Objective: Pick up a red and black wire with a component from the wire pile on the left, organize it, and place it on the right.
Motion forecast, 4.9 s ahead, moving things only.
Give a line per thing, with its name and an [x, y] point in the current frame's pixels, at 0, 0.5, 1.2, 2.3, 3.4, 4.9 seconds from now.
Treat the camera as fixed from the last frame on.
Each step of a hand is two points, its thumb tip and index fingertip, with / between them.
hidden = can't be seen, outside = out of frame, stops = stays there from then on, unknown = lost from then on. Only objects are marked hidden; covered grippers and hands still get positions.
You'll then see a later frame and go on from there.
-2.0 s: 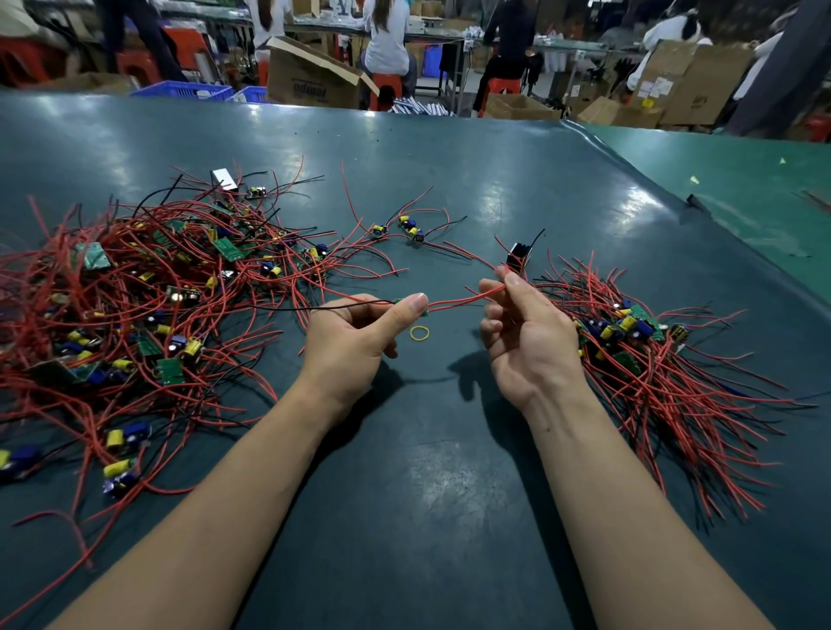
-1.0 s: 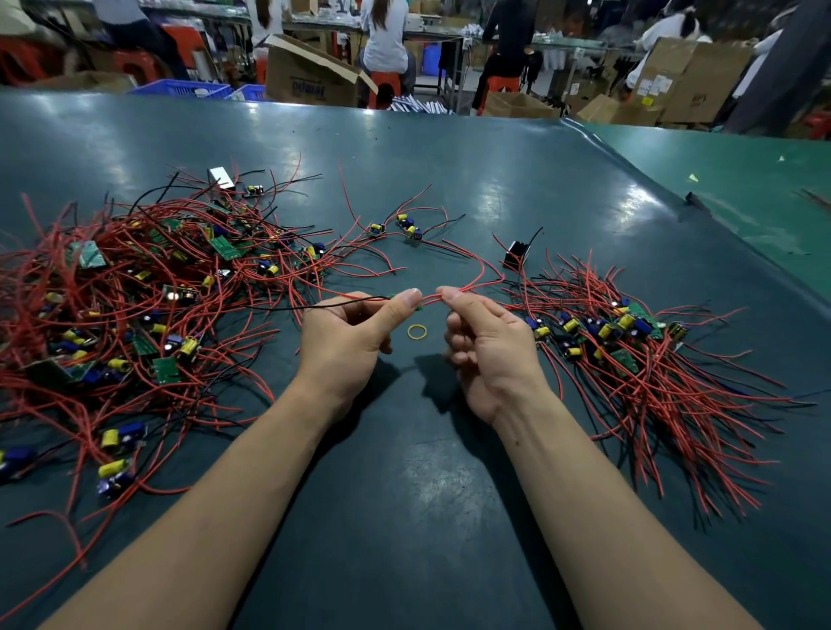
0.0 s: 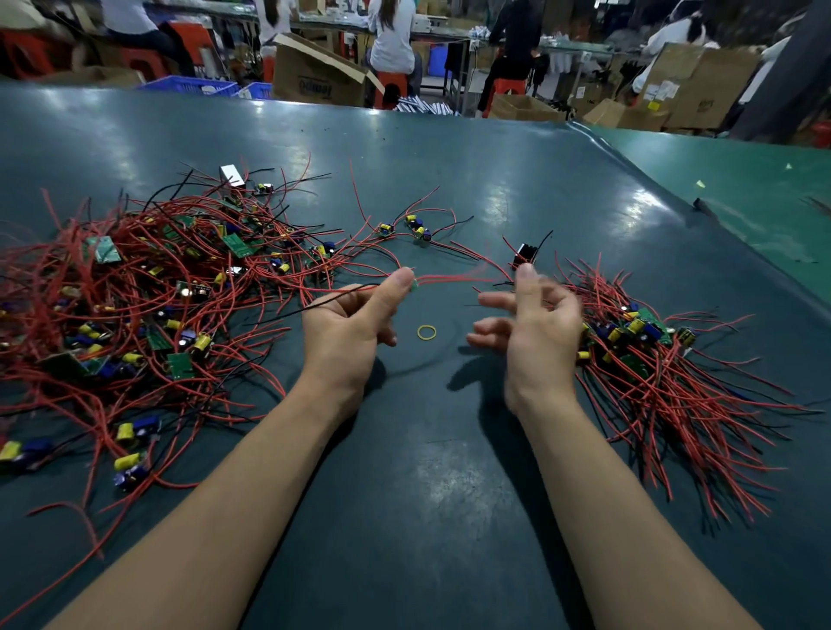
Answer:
small circuit board with red and black wires: [406, 283] [423, 296] hidden hidden hidden hidden
small circuit board with red and black wires: hidden hidden hidden hidden [441, 320] [457, 190]
left hand: [413, 272]/[404, 300] [434, 293]/[426, 309] [382, 258]/[392, 291] [208, 285]/[181, 260] [427, 326]/[432, 301] [420, 330]/[421, 322]
right hand: [520, 266]/[521, 282] [421, 298]/[411, 329] [584, 296]/[552, 302] [474, 305]/[456, 334] [440, 332]/[429, 319] [433, 203]/[427, 204]

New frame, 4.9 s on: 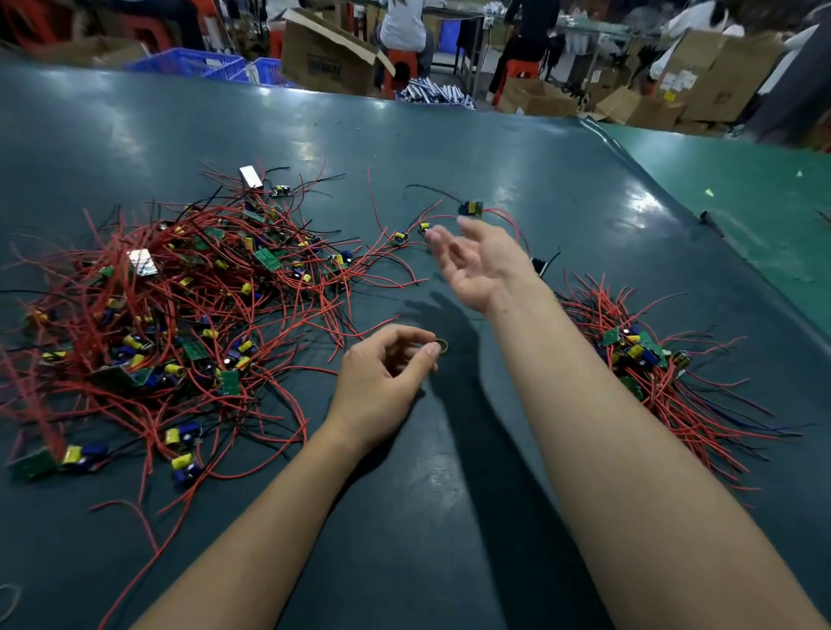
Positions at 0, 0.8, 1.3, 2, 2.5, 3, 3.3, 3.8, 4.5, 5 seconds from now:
small circuit board with red and black wires: [471, 208] [497, 233] stops
small circuit board with red and black wires: hidden hidden hidden [447, 320] [436, 324] [442, 336] [428, 326] [430, 324] [427, 328] [421, 320]
left hand: [436, 350]/[436, 343] [438, 361]/[464, 352] [442, 364]/[452, 360] [433, 335]/[430, 310] [427, 336]/[429, 316] [441, 344]/[440, 333] [427, 329]/[428, 323] [429, 330]/[429, 319] [426, 332]/[425, 321] [420, 324]/[419, 313]
right hand: [450, 226]/[445, 227] [221, 380]/[235, 358] [287, 319]/[289, 281] [454, 331]/[487, 289] [453, 326]/[439, 326] [461, 321]/[465, 334] [484, 313]/[484, 332] [513, 312]/[510, 335] [554, 317]/[559, 307] [486, 318]/[474, 322]

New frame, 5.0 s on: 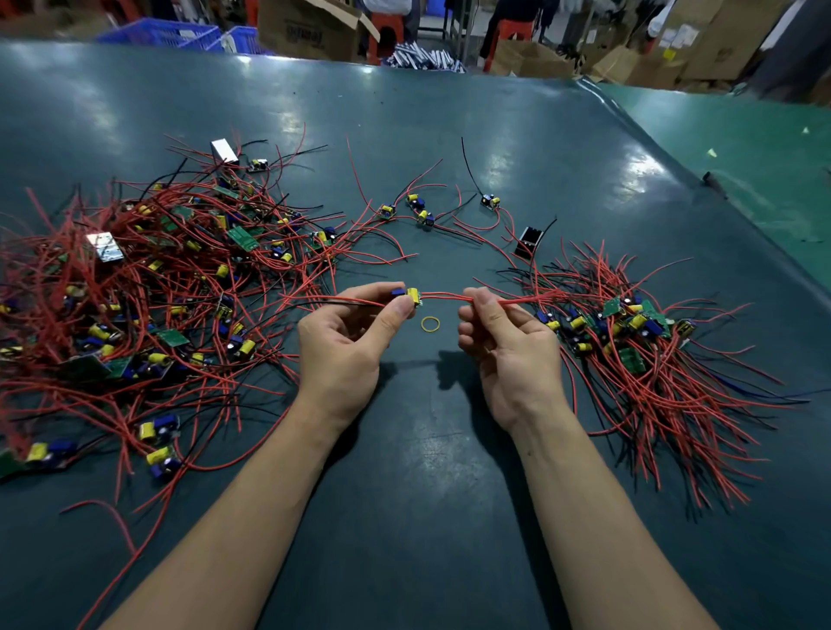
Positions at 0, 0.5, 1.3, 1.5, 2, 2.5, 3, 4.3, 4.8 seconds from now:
small circuit board with red and black wires: [408, 296] [375, 284] [432, 366] [434, 367] [430, 371] [434, 380] [437, 384] [434, 380] [413, 341]
left hand: [406, 300]/[405, 289] [358, 275]/[382, 272] [443, 330]/[470, 368] [449, 332]/[461, 374] [448, 339]/[460, 384] [450, 348]/[458, 393] [456, 351]/[466, 398] [451, 345]/[459, 389] [408, 307]/[430, 324]
right hand: [477, 292]/[465, 296] [484, 291]/[479, 313] [452, 306]/[441, 320] [472, 296]/[458, 311] [497, 285]/[497, 288] [513, 285]/[525, 303] [516, 293]/[509, 286] [504, 298]/[506, 278] [393, 358]/[397, 372]

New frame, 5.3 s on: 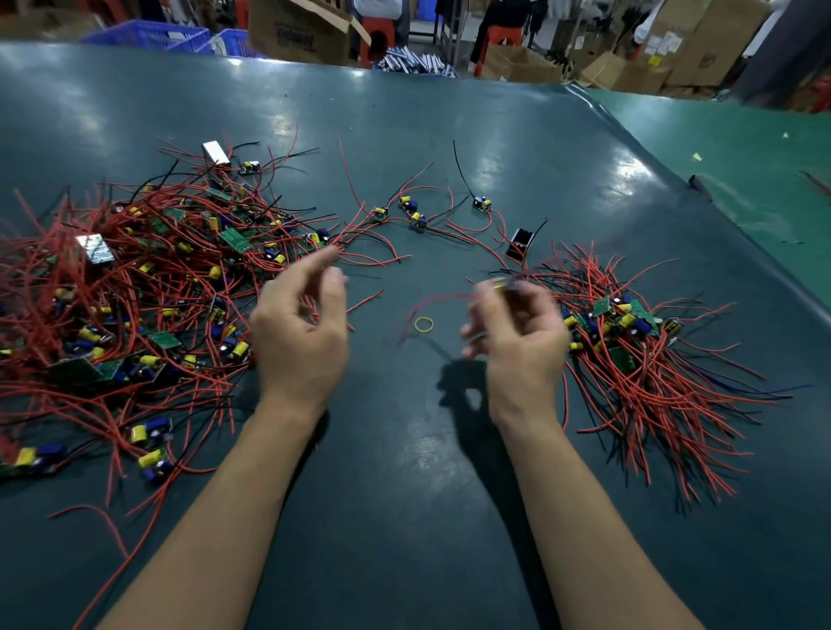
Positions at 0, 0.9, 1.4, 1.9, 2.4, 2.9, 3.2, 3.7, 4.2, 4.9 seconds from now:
small circuit board with red and black wires: hidden hidden [386, 297] [451, 296] [422, 297] [435, 204] stops
small circuit board with red and black wires: hidden hidden hidden hidden hidden hidden hidden [163, 337] [332, 173] [424, 304]
left hand: [332, 271]/[335, 249] [287, 284]/[282, 284] [435, 332]/[445, 315] [465, 344]/[447, 366] [403, 302]/[417, 304] [389, 307]/[407, 306] [374, 313]/[390, 299] [380, 311]/[393, 301] [360, 295]/[363, 288] [405, 301]/[416, 307]
right hand: [480, 289]/[496, 287] [476, 308]/[466, 302] [407, 351]/[400, 310] [454, 307]/[452, 285] [435, 306]/[431, 306] [371, 212]/[369, 218] [166, 296]/[190, 253] [161, 329]/[173, 315] [329, 196]/[324, 170] [434, 293]/[432, 291]

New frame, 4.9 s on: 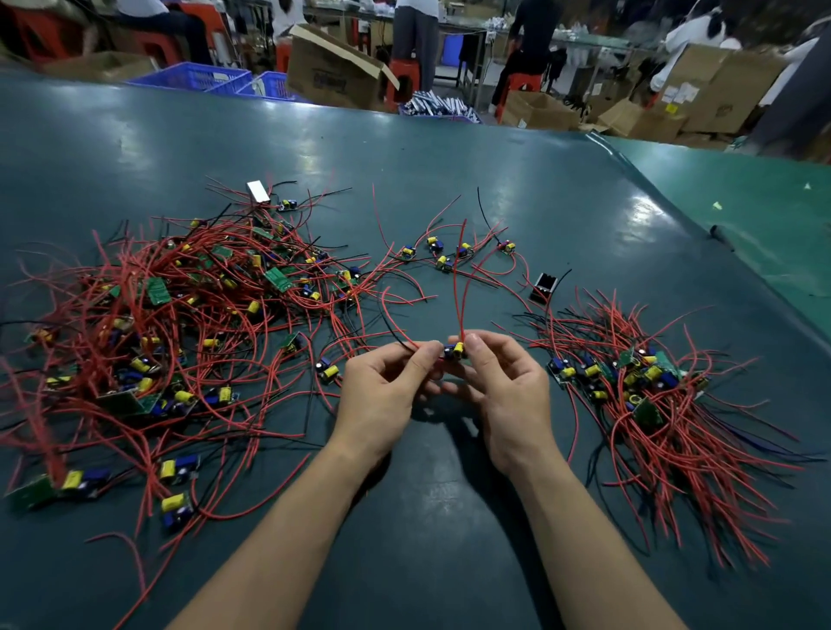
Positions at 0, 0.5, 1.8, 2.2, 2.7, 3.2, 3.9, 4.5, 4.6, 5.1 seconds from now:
small circuit board with red and black wires: [453, 351] [453, 359] [444, 350] [447, 351] [414, 333] [457, 329] [433, 345] [440, 353] [446, 355] [422, 350]
left hand: [435, 346]/[445, 353] [458, 368]/[450, 346] [445, 356]/[441, 337] [444, 360]/[434, 341] [406, 335]/[399, 324] [411, 380]/[442, 336] [435, 350]/[436, 335] [439, 357]/[441, 344] [443, 359]/[445, 347] [417, 346]/[422, 342]
right hand: [464, 340]/[462, 339] [467, 347]/[467, 339] [559, 318]/[534, 320] [460, 343]/[452, 343] [554, 331]/[542, 329] [439, 354]/[461, 312] [464, 342]/[452, 352] [485, 331]/[470, 338] [495, 331]/[479, 336] [494, 332]/[477, 359]

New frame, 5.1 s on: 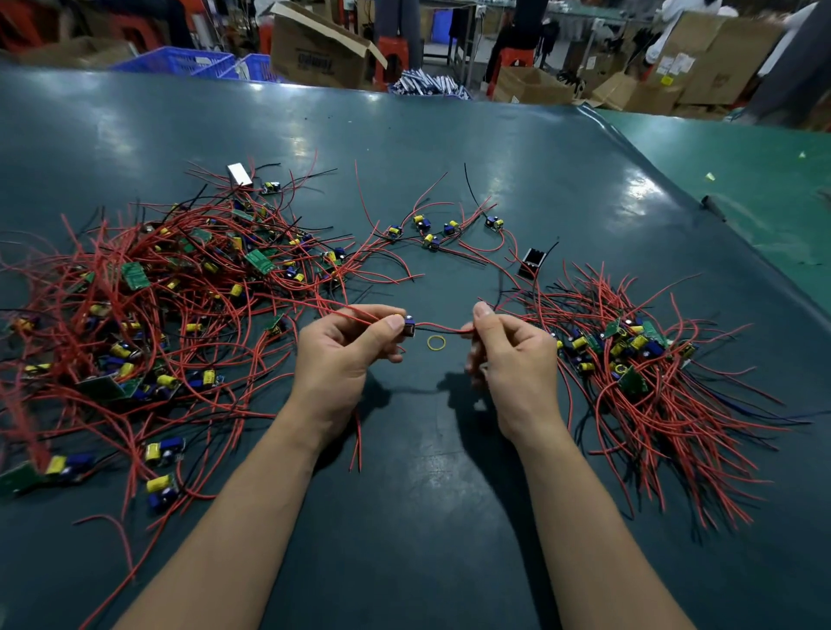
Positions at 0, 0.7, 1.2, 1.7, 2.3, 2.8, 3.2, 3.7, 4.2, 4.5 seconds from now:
small circuit board with red and black wires: [405, 325] [422, 336] [412, 323] [430, 335] [437, 338] [444, 347] [439, 346] [414, 316] hidden hidden
left hand: [399, 320]/[404, 316] [414, 334]/[419, 328] [408, 322]/[415, 315] [422, 335]/[426, 328] [429, 339]/[432, 333] [439, 350]/[441, 341] [441, 350]/[438, 338] [413, 323]/[415, 311] [382, 311]/[400, 309] [340, 302]/[350, 302]
right hand: [478, 306]/[462, 333] [532, 294]/[510, 315] [443, 323]/[434, 309] [446, 321]/[428, 329] [525, 293]/[504, 307] [549, 299]/[533, 316] [570, 294]/[543, 313] [483, 307]/[459, 307] [584, 299]/[556, 322] [548, 298]/[527, 302]

